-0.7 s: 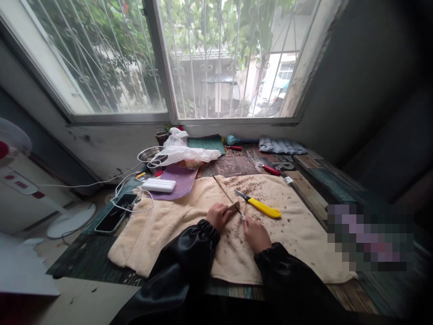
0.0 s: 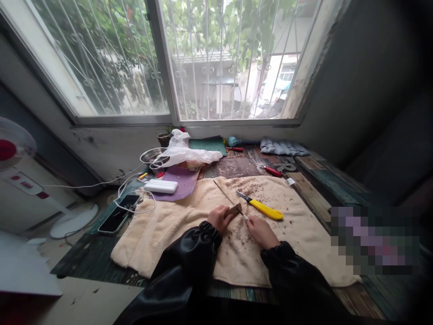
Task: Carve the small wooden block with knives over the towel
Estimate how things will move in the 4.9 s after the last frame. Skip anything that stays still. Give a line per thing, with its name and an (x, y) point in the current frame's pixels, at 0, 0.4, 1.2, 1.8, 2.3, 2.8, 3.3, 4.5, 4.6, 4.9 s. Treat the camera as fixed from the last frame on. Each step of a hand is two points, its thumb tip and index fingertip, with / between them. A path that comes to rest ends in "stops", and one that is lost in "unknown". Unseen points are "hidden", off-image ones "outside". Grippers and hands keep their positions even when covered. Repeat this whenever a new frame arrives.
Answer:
small brown wooden block: (233, 211) (234, 209) (230, 205) (228, 202) (229, 205) (228, 204) (229, 201) (228, 206) (225, 203) (225, 203)
long thin metal saw blade: (231, 200) (233, 200) (231, 197) (232, 187) (234, 194) (234, 193) (233, 190) (247, 174) (244, 177) (251, 176)
left hand: (232, 216)/(231, 213) (234, 214)/(234, 213) (231, 209)/(230, 207) (228, 207)/(223, 196) (228, 208)/(226, 205) (228, 208)/(226, 203) (227, 207)/(227, 202) (227, 208)/(223, 203) (222, 204)/(218, 202) (220, 201)/(217, 201)
right hand: (245, 218)/(246, 226) (250, 213)/(254, 222) (245, 213)/(247, 218) (245, 208)/(247, 218) (249, 210)/(251, 220) (249, 210)/(250, 220) (249, 206)/(251, 216) (263, 196)/(265, 203) (264, 197)/(265, 205) (261, 199)/(259, 206)

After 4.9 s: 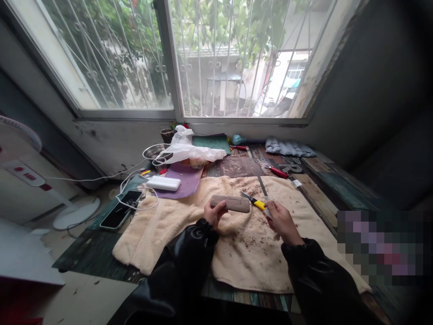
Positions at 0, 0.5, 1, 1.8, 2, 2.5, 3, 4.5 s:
small brown wooden block: (231, 204) (234, 204) (226, 210) (240, 211) (240, 210) stops
long thin metal saw blade: (258, 177) (254, 175) (257, 181) (247, 197) (242, 201) (242, 199) (241, 200) (242, 205)
left hand: (225, 202)/(222, 201) (228, 205)/(226, 199) (225, 200)/(226, 198) (237, 214)/(237, 210) (240, 213)/(237, 212) (238, 210)/(236, 208) stops
right hand: (269, 202)/(266, 208) (252, 209)/(255, 208) (264, 207)/(259, 213) (266, 224)/(265, 226) (261, 227)/(260, 226) (260, 226)/(259, 225) (258, 227)/(258, 228) (254, 234)/(252, 235)

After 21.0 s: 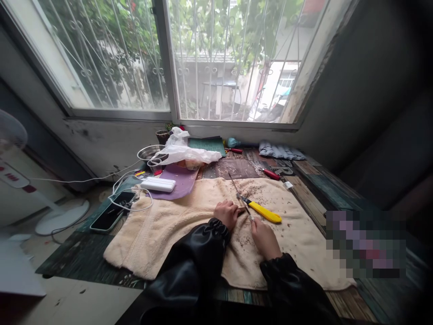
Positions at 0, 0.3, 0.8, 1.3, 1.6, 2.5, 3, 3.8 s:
long thin metal saw blade: (240, 196) (242, 198) (239, 195) (240, 195) (245, 206) (241, 199) (243, 199) (240, 196)

